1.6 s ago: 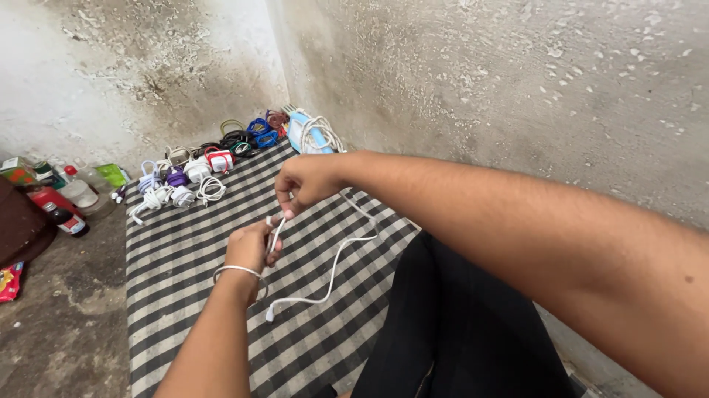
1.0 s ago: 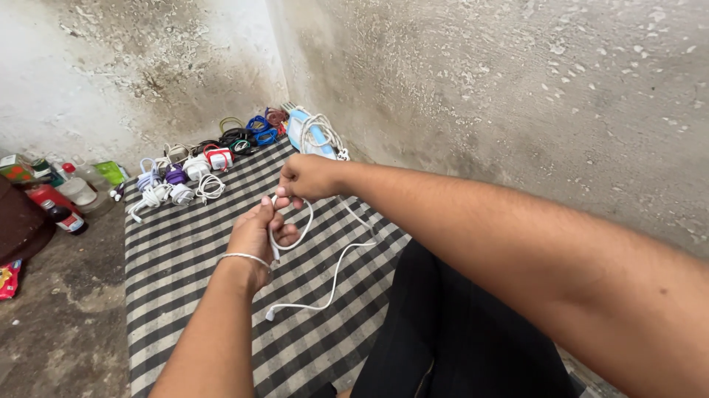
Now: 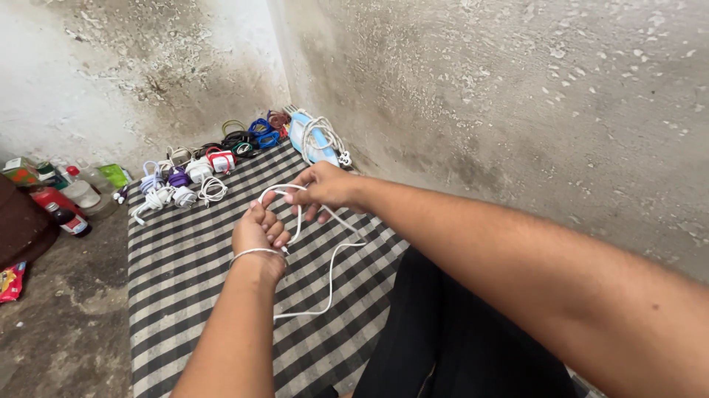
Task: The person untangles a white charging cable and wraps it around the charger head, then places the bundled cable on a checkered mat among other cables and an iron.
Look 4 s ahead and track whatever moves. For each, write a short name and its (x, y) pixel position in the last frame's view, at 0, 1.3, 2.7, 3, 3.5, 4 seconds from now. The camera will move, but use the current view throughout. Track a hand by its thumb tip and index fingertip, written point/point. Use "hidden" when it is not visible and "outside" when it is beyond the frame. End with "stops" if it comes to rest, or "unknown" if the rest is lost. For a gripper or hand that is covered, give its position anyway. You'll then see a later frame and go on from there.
white charging cable: (301, 212) (269, 200) (296, 224) (286, 214) (267, 212) (260, 218)
left hand: (255, 201)/(274, 195) (214, 189)/(229, 172) (259, 195)/(273, 211) (234, 197)/(263, 196) (211, 200)/(237, 187) (220, 204)/(240, 192)
right hand: (285, 197)/(290, 200) (281, 209)/(262, 196) (270, 201)/(266, 196) (266, 180)/(265, 191) (268, 198)/(256, 203) (271, 201)/(274, 198)

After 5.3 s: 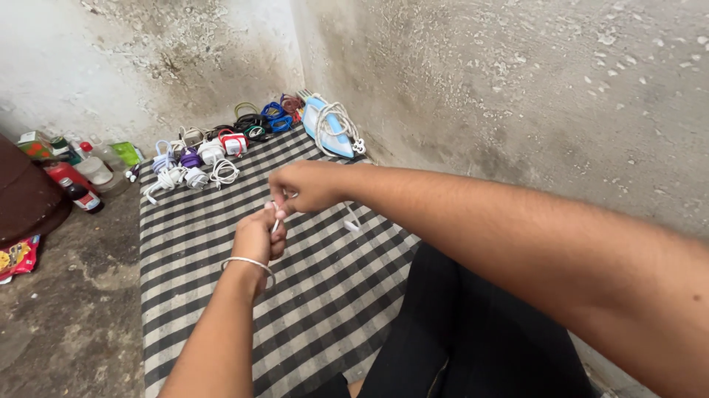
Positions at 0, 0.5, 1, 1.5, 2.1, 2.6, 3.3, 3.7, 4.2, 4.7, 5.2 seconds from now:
white charging cable: (277, 220) (300, 223) (290, 208) (277, 207) (280, 205) (279, 211) (267, 219) (265, 218) (272, 220) (292, 215) (300, 213)
left hand: (272, 205)/(283, 222) (272, 198)/(289, 210) (257, 195)/(280, 185) (241, 196)/(262, 184) (251, 203)/(271, 190) (251, 208)/(272, 195) (230, 225)/(244, 225) (229, 222)/(248, 206) (231, 215)/(258, 200) (273, 226)/(278, 225) (282, 223)/(290, 215)
right hand: (281, 222)/(279, 208) (285, 197)/(286, 202) (288, 176)/(285, 191) (307, 210)/(312, 207) (305, 199)/(296, 202) (280, 208)/(284, 231) (298, 224)/(283, 224) (288, 227)/(294, 242) (298, 197)/(281, 211) (301, 207)/(303, 212) (309, 208)/(313, 211)

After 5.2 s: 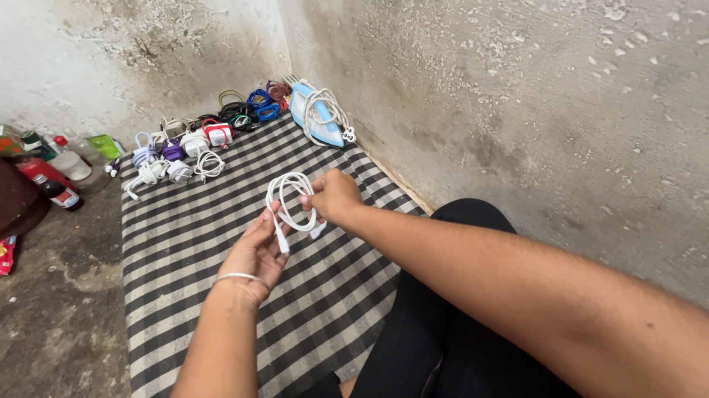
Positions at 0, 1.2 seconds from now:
white charging cable: (290, 205) (280, 228)
left hand: (272, 216)/(280, 207) (270, 233)/(263, 224)
right hand: (300, 199)/(305, 202) (284, 221)/(285, 226)

